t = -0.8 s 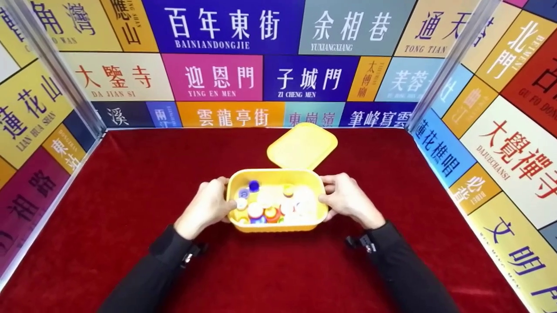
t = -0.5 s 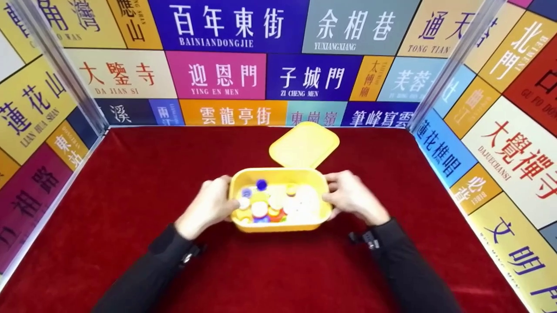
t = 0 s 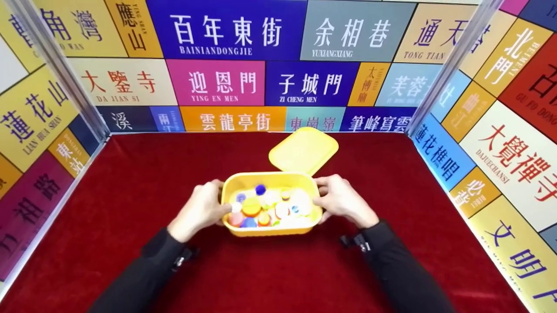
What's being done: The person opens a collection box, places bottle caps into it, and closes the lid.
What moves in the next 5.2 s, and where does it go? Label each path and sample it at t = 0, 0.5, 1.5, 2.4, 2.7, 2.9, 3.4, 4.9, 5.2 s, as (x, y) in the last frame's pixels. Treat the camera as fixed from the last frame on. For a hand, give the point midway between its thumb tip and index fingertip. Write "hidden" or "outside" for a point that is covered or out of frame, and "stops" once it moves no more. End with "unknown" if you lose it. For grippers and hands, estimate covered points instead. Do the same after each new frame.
yellow plastic box with bottle caps: (272, 203) (274, 201) (284, 204) (278, 204) stops
yellow plastic lid: (304, 151) (304, 151) (304, 151) (304, 152) (303, 152) (304, 152) (309, 154) (308, 140) (300, 146)
left hand: (240, 195) (238, 193) (244, 194) (245, 193) (247, 192) (246, 193) (246, 193) (263, 157) (271, 157)

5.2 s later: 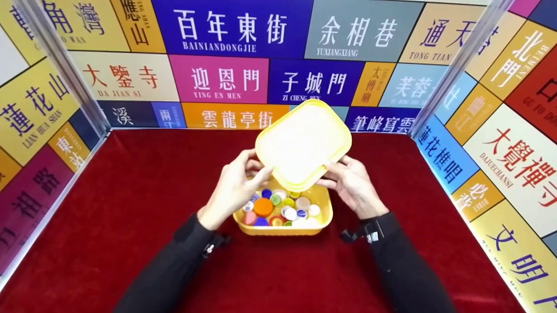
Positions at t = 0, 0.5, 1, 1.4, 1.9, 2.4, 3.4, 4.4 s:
yellow plastic lid: (303, 145) (299, 143) (302, 146) (303, 170) (297, 169) (288, 180) (282, 199) (283, 200)
left hand: (274, 157) (271, 164) (264, 166) (263, 175) (247, 157) (250, 170) (245, 189) (266, 176)
right hand: (328, 152) (324, 155) (347, 145) (351, 155) (345, 161) (332, 170) (327, 194) (315, 180)

